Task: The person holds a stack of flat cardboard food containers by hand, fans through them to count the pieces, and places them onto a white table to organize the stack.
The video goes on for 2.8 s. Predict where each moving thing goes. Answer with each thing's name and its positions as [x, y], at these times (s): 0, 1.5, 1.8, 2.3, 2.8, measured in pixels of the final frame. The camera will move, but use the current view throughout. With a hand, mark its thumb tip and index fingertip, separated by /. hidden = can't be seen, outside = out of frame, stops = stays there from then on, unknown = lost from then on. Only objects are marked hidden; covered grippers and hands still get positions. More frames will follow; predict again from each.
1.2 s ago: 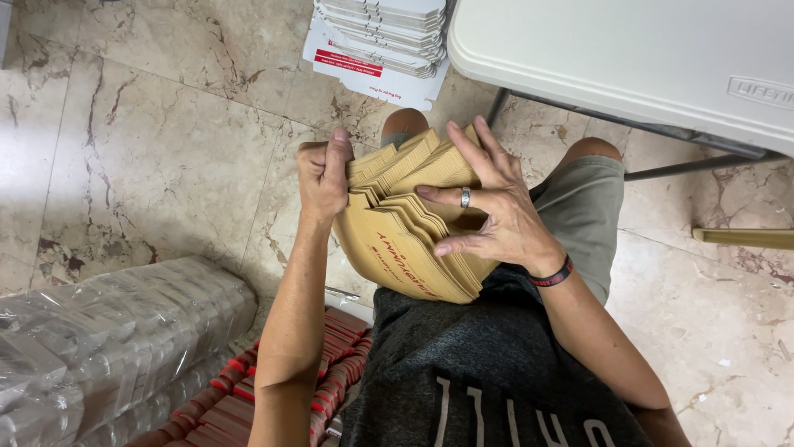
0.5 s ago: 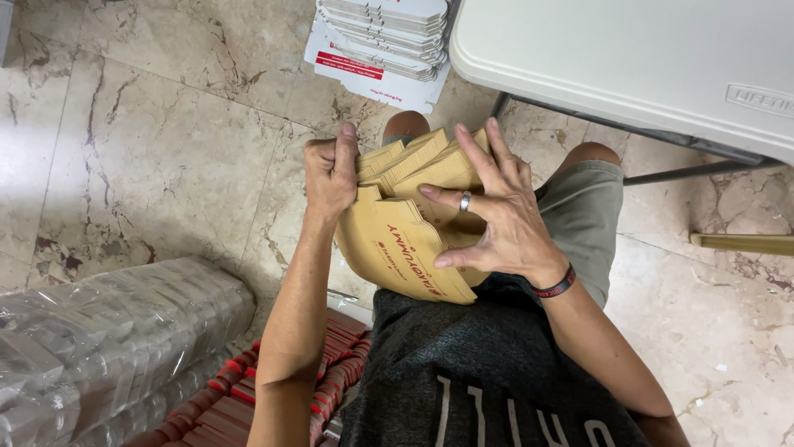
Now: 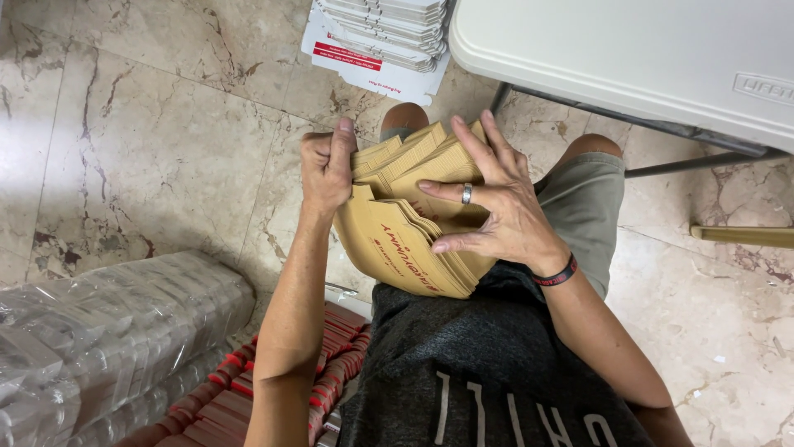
right hand: [433, 257]/[422, 192] [437, 252]/[427, 190] [438, 251]/[428, 189] [439, 251]/[430, 190] [446, 206]/[431, 185]

